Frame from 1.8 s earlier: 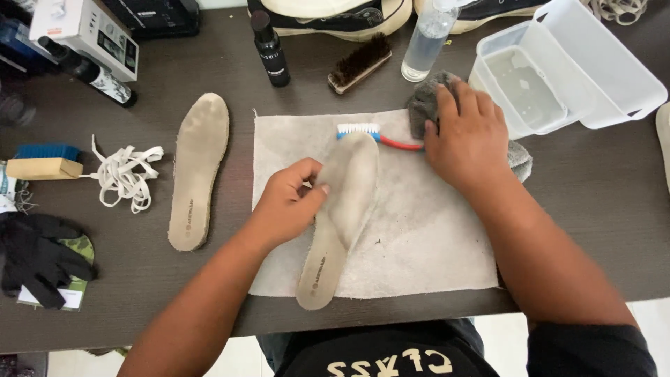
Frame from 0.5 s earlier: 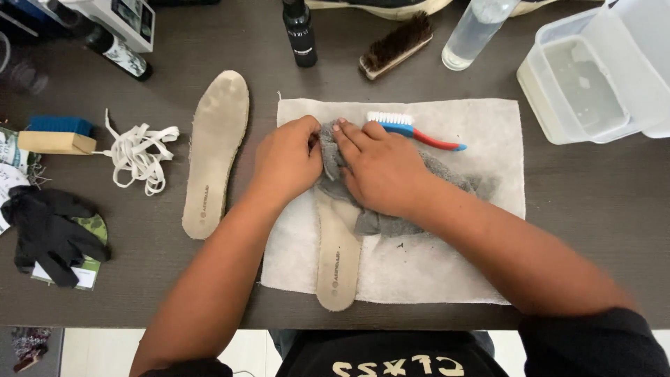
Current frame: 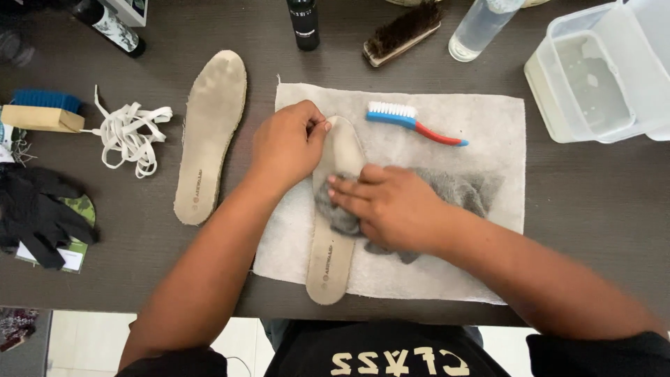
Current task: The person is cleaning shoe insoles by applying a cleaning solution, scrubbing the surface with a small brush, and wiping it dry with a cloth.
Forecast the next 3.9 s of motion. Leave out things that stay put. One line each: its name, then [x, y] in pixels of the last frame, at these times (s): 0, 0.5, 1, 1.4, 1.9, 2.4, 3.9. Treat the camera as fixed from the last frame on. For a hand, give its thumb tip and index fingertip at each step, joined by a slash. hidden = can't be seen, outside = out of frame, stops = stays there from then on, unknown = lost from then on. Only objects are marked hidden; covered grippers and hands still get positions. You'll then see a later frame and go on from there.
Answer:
beige shoe insole: [335, 213] [337, 209] [334, 211] [335, 209] [329, 200] [313, 175] [325, 172]
gray microfiber cloth: [406, 207] [426, 248] [399, 191] [422, 229] [490, 205] [492, 137] [510, 138]
left hand: [319, 125]/[320, 127] [318, 127]/[321, 131] [320, 129]/[316, 135] [319, 125]/[317, 129] [295, 114]/[300, 124] [252, 96]/[261, 113] [286, 124]/[294, 112]
right hand: [358, 215]/[332, 195] [380, 244]/[356, 225] [355, 172]/[338, 155] [375, 249]/[356, 244] [523, 169]/[510, 127] [454, 157]/[464, 126] [359, 231]/[369, 209]

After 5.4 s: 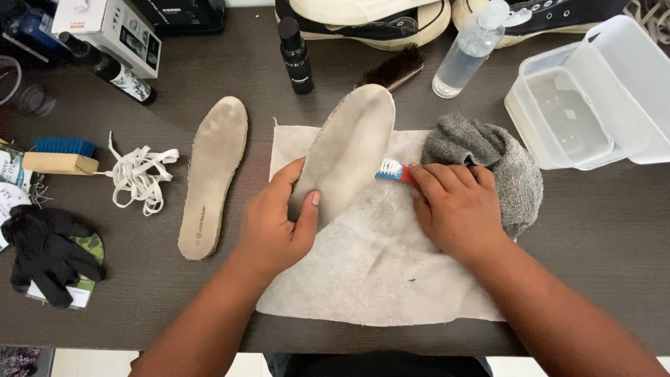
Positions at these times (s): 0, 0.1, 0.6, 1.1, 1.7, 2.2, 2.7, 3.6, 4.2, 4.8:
beige shoe insole: [337, 168] [338, 168] [330, 187] [316, 197] stops
clear flip-cap bottle: [468, 50] [468, 50] [468, 50] [468, 50] [469, 51] [433, 97] [417, 115] [419, 110] stops
left hand: [312, 194]/[309, 163] [313, 196]/[308, 164] [316, 197]/[309, 159] [309, 201]/[289, 160] [316, 204]/[303, 168] stops
right hand: [416, 190]/[411, 168] [415, 189]/[412, 166] [411, 191]/[417, 167] [471, 91]/[536, 32] [449, 76]/[480, 49] [420, 110]/[442, 68] [435, 107]/[424, 86] [444, 97]/[427, 82] [458, 105]/[428, 81] [457, 103]/[427, 81]

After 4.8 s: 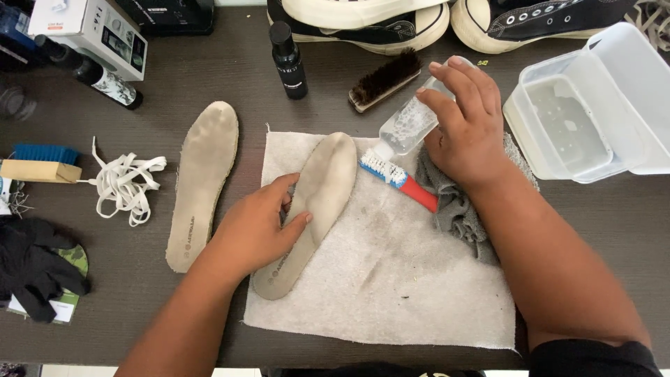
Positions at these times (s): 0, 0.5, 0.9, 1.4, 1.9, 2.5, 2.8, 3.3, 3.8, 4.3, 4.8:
clear flip-cap bottle: [414, 120] [412, 121] [411, 120] [410, 120] [409, 120] [411, 119] [411, 116] [420, 112] [449, 77] stops
right hand: [455, 115]/[425, 93] [455, 118]/[424, 94] [447, 112]/[421, 94] [447, 115]/[421, 93] [450, 112]/[421, 95] [451, 117]/[423, 94] [439, 120]/[424, 93] [418, 120]/[429, 83] [432, 103]/[458, 78] [435, 140]/[463, 134] [394, 198]/[398, 171]

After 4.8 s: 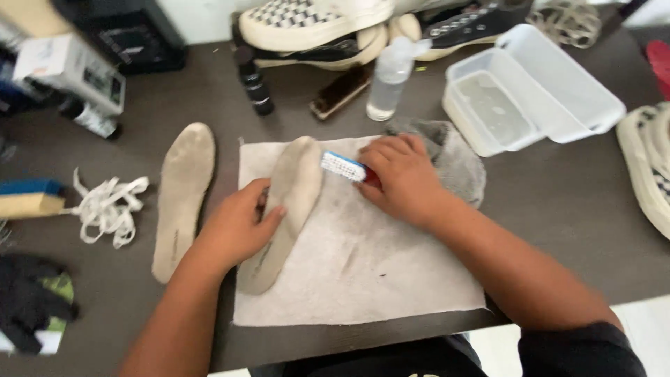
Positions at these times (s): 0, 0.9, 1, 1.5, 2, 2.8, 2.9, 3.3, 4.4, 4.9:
small blue and red brush: [365, 174] [555, 82] [531, 92] [503, 112] [506, 117] [526, 89] stops
right hand: [362, 186]/[361, 161] [555, 90]/[560, 82] [530, 102]/[535, 94] [505, 119]/[510, 115] [506, 123]/[507, 123] [524, 100]/[538, 94] [526, 99]/[542, 94] [525, 98]/[540, 85] stops

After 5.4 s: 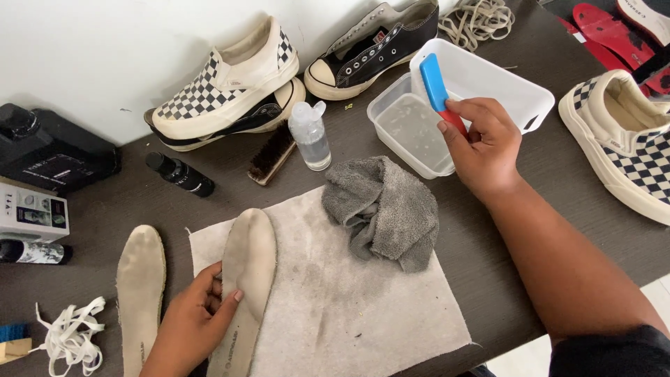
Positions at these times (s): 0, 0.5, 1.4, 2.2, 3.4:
right hand: [443, 121]/[451, 106] [443, 121]/[451, 106] [443, 120]/[452, 104] [446, 120]/[456, 95] [439, 121]/[435, 110]

